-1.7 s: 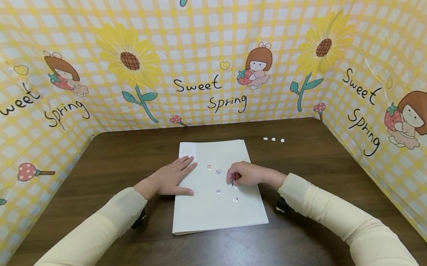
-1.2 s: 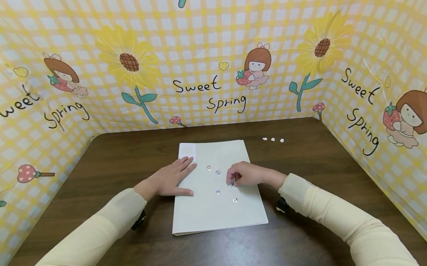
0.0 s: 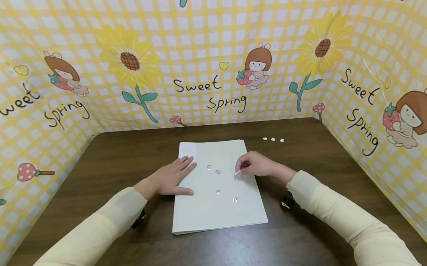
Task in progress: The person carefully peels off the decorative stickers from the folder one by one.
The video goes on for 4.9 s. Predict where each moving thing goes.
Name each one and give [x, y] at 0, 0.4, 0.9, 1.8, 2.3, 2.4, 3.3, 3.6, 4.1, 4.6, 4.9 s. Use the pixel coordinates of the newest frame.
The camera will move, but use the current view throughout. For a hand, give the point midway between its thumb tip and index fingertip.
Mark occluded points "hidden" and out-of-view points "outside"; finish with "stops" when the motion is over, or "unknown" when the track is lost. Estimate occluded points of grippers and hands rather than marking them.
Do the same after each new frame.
sticker with angular outline: [237, 174] [239, 165] [249, 154] [276, 139] [287, 136] [288, 137] [290, 140] stops
right hand: [232, 172] [233, 165] [242, 153] [269, 139] [279, 136] [281, 137] [283, 140] [282, 140] [282, 141] [283, 140] [283, 136]

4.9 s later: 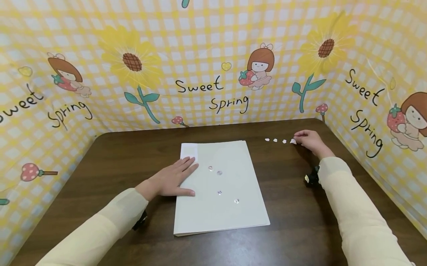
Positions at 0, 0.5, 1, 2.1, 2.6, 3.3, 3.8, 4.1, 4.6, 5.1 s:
round purple sticker: [220, 173] [220, 173] [220, 173] [220, 173] [220, 173] [220, 173] [221, 173] [221, 173] [224, 169] [232, 159]
right hand: [285, 137] [273, 138] [251, 144] [214, 168] [212, 171] [212, 174] [213, 173] [215, 173] [217, 168] [224, 158]

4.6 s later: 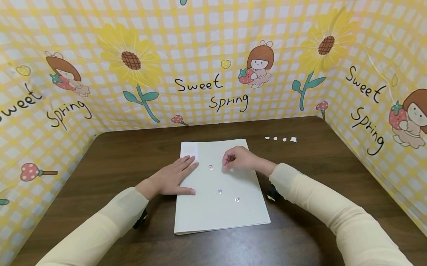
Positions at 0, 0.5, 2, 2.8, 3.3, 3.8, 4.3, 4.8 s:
round purple sticker: [223, 168] [232, 157] [273, 138] [299, 136] [302, 138] stops
right hand: [217, 167] [224, 157] [267, 138] [291, 136] [293, 138] stops

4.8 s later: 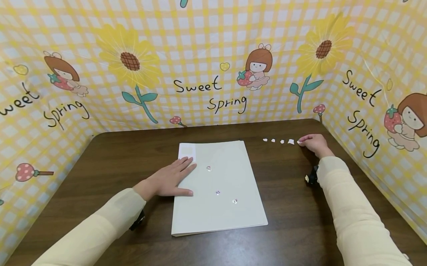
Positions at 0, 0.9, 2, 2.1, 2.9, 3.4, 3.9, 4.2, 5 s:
right hand: [290, 142] [290, 141] [269, 132] [264, 133] [223, 148] [207, 158] [202, 165] [202, 167] [201, 168]

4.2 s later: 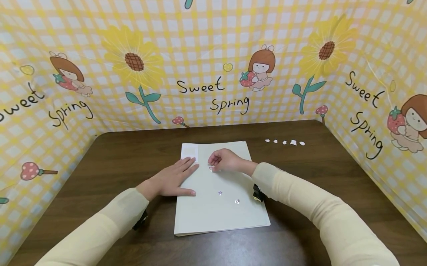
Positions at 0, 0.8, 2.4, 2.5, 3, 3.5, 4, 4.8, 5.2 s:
small pink sticker: [211, 169] [210, 169] [219, 164] [222, 163] [233, 157] [244, 152] [258, 149] [290, 142] [305, 141]
right hand: [204, 167] [203, 169] [212, 164] [214, 163] [224, 157] [236, 151] [250, 148] [280, 141] [295, 139]

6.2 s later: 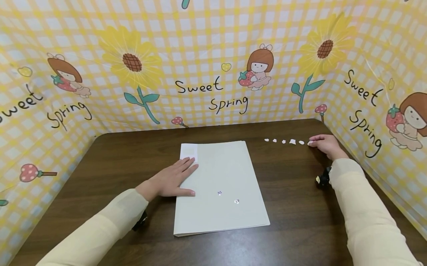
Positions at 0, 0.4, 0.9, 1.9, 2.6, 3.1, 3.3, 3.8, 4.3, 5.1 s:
right hand: [300, 141] [300, 143] [299, 144] [300, 143] [291, 137] [268, 143] [258, 148] [239, 166] [229, 185] [228, 200]

